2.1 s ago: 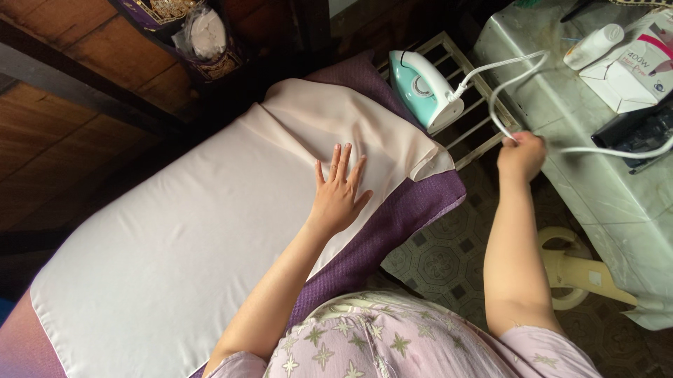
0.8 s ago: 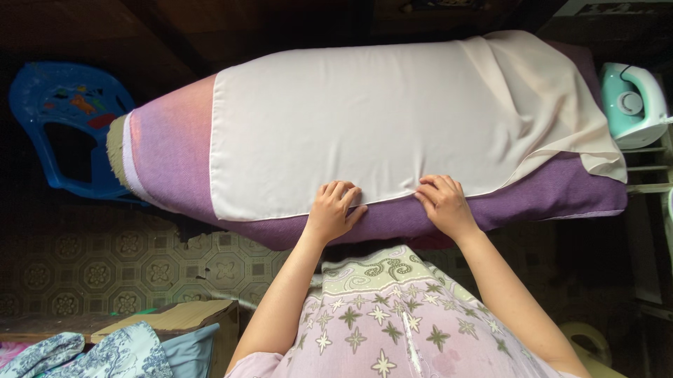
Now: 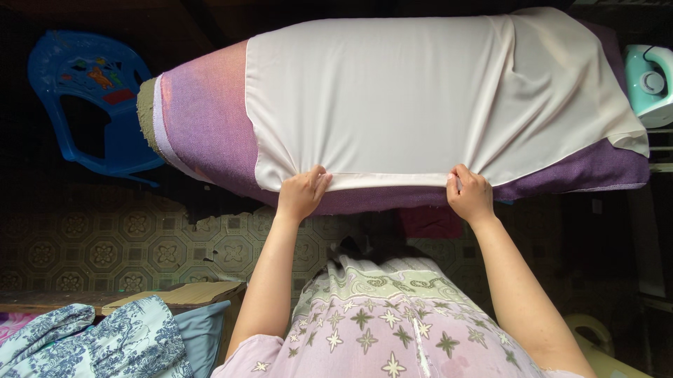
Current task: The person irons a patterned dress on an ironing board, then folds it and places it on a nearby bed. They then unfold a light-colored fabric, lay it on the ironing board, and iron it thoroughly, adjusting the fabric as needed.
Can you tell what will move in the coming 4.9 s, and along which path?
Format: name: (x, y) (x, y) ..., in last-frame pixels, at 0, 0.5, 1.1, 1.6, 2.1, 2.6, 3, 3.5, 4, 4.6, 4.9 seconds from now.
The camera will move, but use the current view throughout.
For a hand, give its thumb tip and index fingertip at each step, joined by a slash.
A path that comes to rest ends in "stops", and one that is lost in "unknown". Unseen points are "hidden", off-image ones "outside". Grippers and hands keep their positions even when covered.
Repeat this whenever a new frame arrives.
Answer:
pale pink fabric: (426, 100) (397, 108) (386, 115) (414, 123) (414, 123) (416, 134) (416, 143) (385, 138) (385, 138) (438, 137) (447, 144)
left hand: (329, 175)/(320, 174) (314, 213)/(301, 179) (290, 229)/(292, 201) (331, 208)/(328, 180) (409, 190)/(415, 163) (496, 192)/(508, 163) (531, 196)/(543, 167) (501, 191)/(504, 161) (402, 164)/(389, 138) (283, 112)/(270, 92) (275, 79)/(261, 63)
right hand: (449, 175)/(452, 175) (407, 213)/(425, 186) (398, 238)/(412, 213) (449, 208)/(458, 190) (542, 190)/(548, 176) (593, 183)/(574, 162) (614, 253)/(604, 248) (574, 163)/(572, 139) (477, 150)/(473, 120) (352, 148)/(348, 114) (333, 145)/(331, 110)

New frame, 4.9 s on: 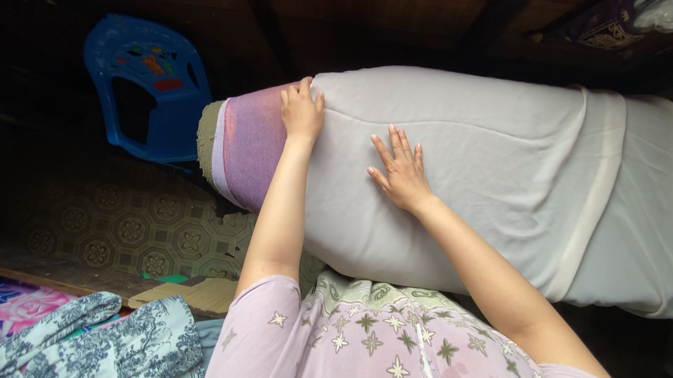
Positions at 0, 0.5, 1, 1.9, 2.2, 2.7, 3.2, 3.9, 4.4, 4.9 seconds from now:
pale pink fabric: (478, 184) (466, 189) (448, 185) (435, 177) (456, 171) (456, 171) (439, 184) (468, 192) (465, 175) (465, 175)
left hand: (321, 97)/(310, 80) (269, 89)/(270, 75) (265, 123)/(250, 120) (251, 163)/(232, 159) (348, 157)/(333, 137) (492, 177)/(489, 150) (549, 195)/(553, 165) (546, 192)/(541, 155) (521, 200)/(509, 163) (462, 211)/(448, 182)
right hand: (370, 171)/(374, 137) (324, 167)/(326, 131) (310, 167)/(307, 129) (335, 189)/(337, 152) (435, 168)/(451, 135) (632, 181)/(643, 156) (615, 163)/(625, 144) outside (599, 248)/(603, 231) (523, 247)/(527, 233)

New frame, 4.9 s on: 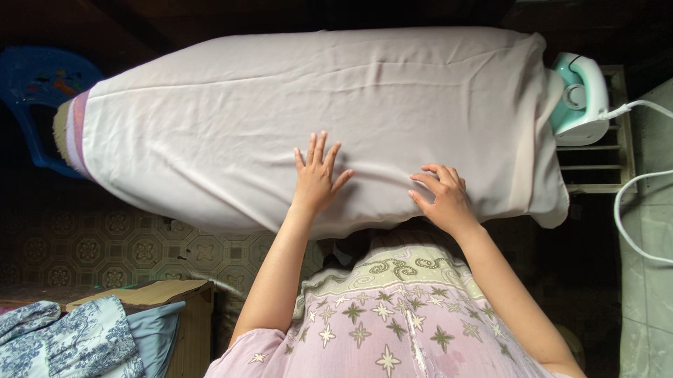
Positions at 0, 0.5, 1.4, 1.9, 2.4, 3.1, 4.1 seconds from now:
pale pink fabric: (326, 126) (318, 114) (335, 104) (330, 110) (350, 114) (408, 126) (408, 126)
teal and white iron: (578, 99) (578, 99) (578, 99) (578, 99) (578, 99) (578, 99) outside
white power cord: (618, 200) (618, 200) (618, 200) (618, 200) (618, 200) (618, 200) outside
left hand: (354, 172)/(338, 146) (323, 201)/(319, 200) (206, 162)/(197, 164) (351, 166)/(347, 154) (370, 196)/(373, 193) (480, 152)/(481, 124) (510, 126)/(497, 92)
right hand: (412, 196)/(413, 181) (393, 184)/(395, 185) (407, 150)/(404, 135) (497, 169)/(500, 146) (519, 195)/(517, 185) (611, 130)/(626, 106) (653, 101)/(672, 93)

